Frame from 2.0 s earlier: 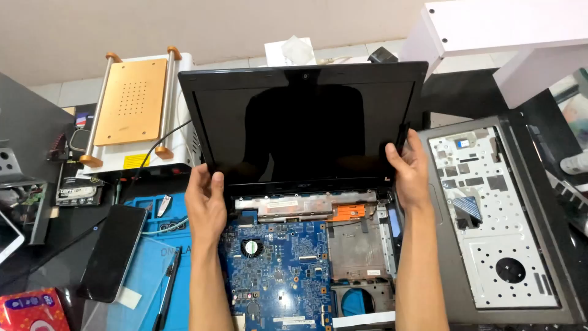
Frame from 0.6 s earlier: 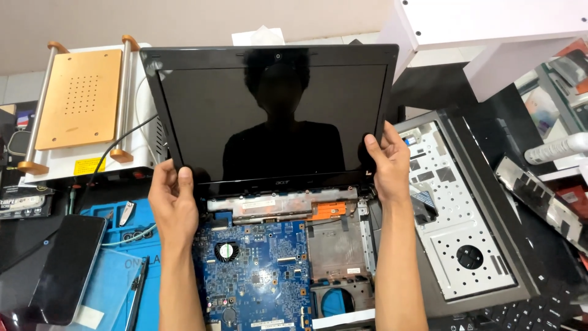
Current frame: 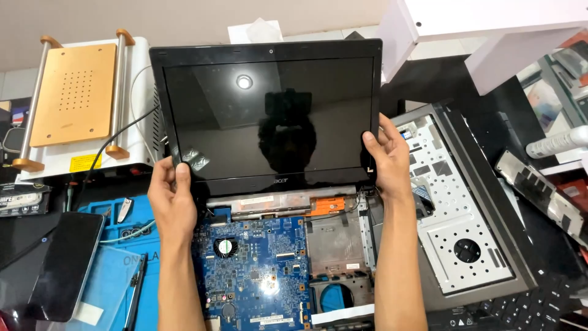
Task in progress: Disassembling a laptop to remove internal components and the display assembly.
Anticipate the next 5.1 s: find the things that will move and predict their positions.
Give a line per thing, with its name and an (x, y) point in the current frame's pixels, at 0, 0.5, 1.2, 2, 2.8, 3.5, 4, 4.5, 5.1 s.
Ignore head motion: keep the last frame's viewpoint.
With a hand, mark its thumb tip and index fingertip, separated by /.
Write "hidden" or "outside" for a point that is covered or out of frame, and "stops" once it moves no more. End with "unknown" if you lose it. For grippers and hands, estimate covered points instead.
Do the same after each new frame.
left hand: (183, 164)/(184, 158) (183, 165)/(185, 159) (180, 167)/(182, 158) (186, 167)/(186, 156) (204, 255)/(189, 230) (192, 282)/(184, 256) (196, 278)/(181, 254) (187, 278)/(173, 254) (188, 247)/(178, 223)
right hand: (364, 135)/(369, 112) (365, 136)/(368, 115) (367, 138)/(376, 114) (353, 139)/(360, 115) (331, 143)/(337, 114) (242, 254)/(244, 224) (238, 245)/(246, 225) (227, 232)/(244, 222) (230, 240)/(239, 225)

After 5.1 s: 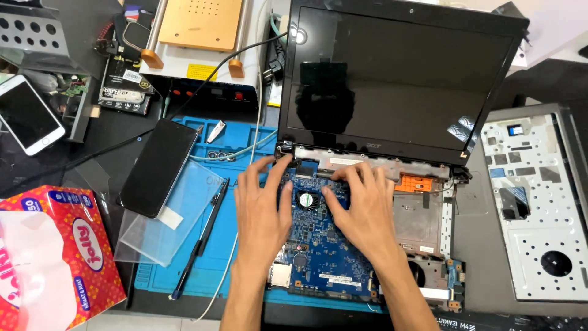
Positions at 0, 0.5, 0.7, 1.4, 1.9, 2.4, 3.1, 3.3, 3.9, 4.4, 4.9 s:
left hand: (288, 184)/(287, 158) (296, 177)/(309, 164) (296, 178)/(312, 163) (299, 171)/(313, 163) (312, 166)/(312, 161) (288, 162)/(290, 155) (256, 243)/(259, 221) (252, 242)/(255, 221) (259, 238)/(260, 219) (267, 218)/(265, 203) (273, 208)/(267, 192)
right hand: (325, 191)/(338, 180) (320, 194)/(323, 176) (321, 193)/(325, 177) (322, 192)/(326, 179) (323, 193)/(327, 180) (322, 195)/(332, 176) (325, 193)/(336, 183) (328, 190)/(336, 185) (346, 186)/(334, 182) (351, 184)/(338, 171) (354, 184)/(340, 169)

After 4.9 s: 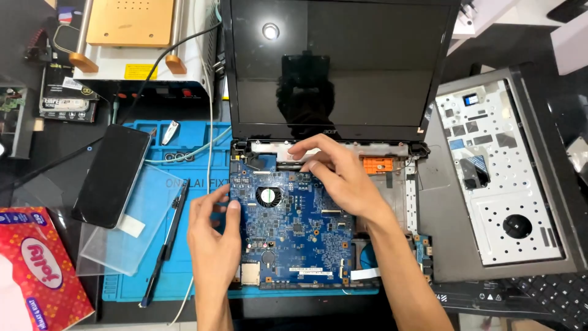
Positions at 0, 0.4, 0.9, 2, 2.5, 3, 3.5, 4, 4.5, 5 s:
blue motherboard with cooling fan: (291, 227) (291, 229) (296, 227) (304, 226) (306, 268) (301, 277) (323, 259) (344, 254) (350, 246) (354, 230)
left hand: (234, 202)/(227, 187) (231, 197)/(228, 188) (221, 197)/(229, 185) (222, 207)/(229, 193) (237, 259)/(235, 251) (224, 269)/(217, 257) (205, 236)/(244, 223) (269, 279)/(270, 243) (283, 272)/(275, 240) (299, 257)/(287, 225)
right hand: (311, 167)/(295, 153) (368, 196)/(362, 189) (353, 210)/(358, 213) (363, 207)/(364, 201) (366, 254)/(364, 242) (377, 303)/(375, 279) (369, 319)/(353, 307) (398, 315)/(383, 305) (431, 278)/(416, 253) (419, 263)/(415, 228)

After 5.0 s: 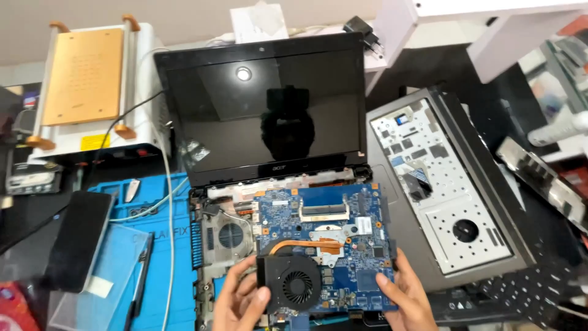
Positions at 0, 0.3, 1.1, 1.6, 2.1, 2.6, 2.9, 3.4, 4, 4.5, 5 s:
blue motherboard with cooling fan: (323, 252) (273, 258) (179, 281) (259, 258) (272, 245) (229, 269) (126, 287) (114, 274) (116, 267) stops
left hand: (267, 288)/(255, 258) (219, 298)/(207, 267) outside/(120, 323) (228, 293)/(206, 264) (247, 275)/(217, 251) (199, 304)/(186, 289) outside outside (134, 324)/(129, 306) (228, 277)/(227, 262) (231, 276)/(228, 262)
right hand: (377, 275)/(374, 241) (349, 277)/(349, 247) (279, 275)/(277, 252) (322, 253)/(332, 223) (328, 242)/(340, 214) (298, 248)/(305, 217) (258, 248)/(256, 210) (273, 196)/(272, 169) (341, 193)/(338, 176) (320, 212)/(320, 206) (303, 206)/(305, 204)

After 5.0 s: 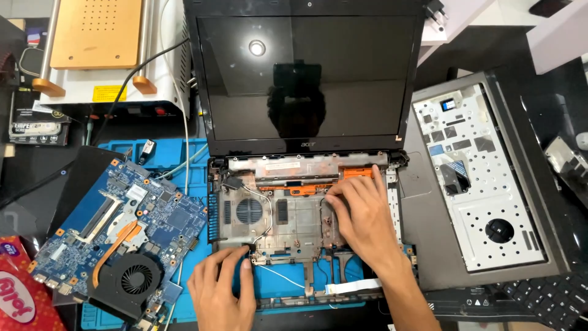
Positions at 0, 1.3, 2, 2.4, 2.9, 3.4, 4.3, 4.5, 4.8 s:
thin white antenna wire: (272, 219) (272, 219) (272, 219) (272, 219) (272, 219) (265, 207) (259, 229) (261, 232) (258, 239)
thin black antenna wire: (325, 200) (423, 205) (375, 224) (363, 227) (353, 237) stops
left hand: (246, 263)/(244, 248) (263, 253)/(251, 236) (241, 211)/(236, 184) (235, 192)/(224, 188) (238, 189)/(224, 186) (231, 188)/(236, 184) (244, 221)/(244, 207) (238, 217)/(241, 207) (237, 217)/(242, 206)
right hand: (333, 198)/(334, 195) (447, 217)/(432, 230) (335, 248)/(336, 241) (308, 250)/(308, 243) (288, 240)/(290, 232) (264, 217)/(262, 196) (262, 238)/(266, 237) (264, 242)/(267, 241) (257, 247)/(259, 247)

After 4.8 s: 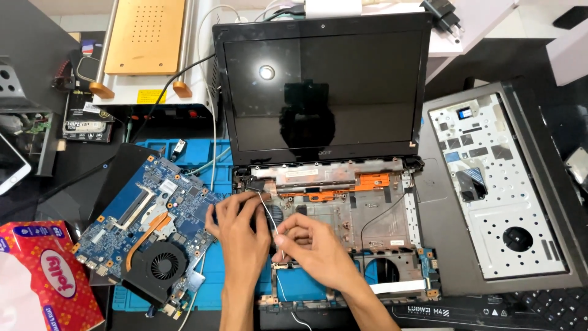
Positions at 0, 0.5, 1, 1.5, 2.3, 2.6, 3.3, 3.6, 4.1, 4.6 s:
black Acer laptop display assembly: (324, 90) (324, 90) (324, 90) (324, 90) (329, 89) (335, 81) (453, 145) (537, 191) outside (586, 206)
thin white antenna wire: (277, 234) (295, 208) (250, 208) (201, 179) (282, 229) (282, 229) (282, 229) (282, 229) (282, 229) (458, 231)
left hand: (261, 209)/(266, 199) (261, 212)/(272, 207) (261, 219)/(267, 225) (189, 196)/(210, 186) (234, 146)/(230, 135) (227, 139)/(227, 122) (298, 163)/(302, 136) (379, 156)/(392, 138) (426, 169)/(430, 154) (469, 238)/(468, 231)
right hand: (279, 238)/(280, 238) (308, 198)/(294, 180) (296, 215)/(284, 185) (394, 163)/(398, 148) (428, 99)/(426, 102) (438, 99)/(435, 100) (557, 211)/(546, 190) outside outside outside

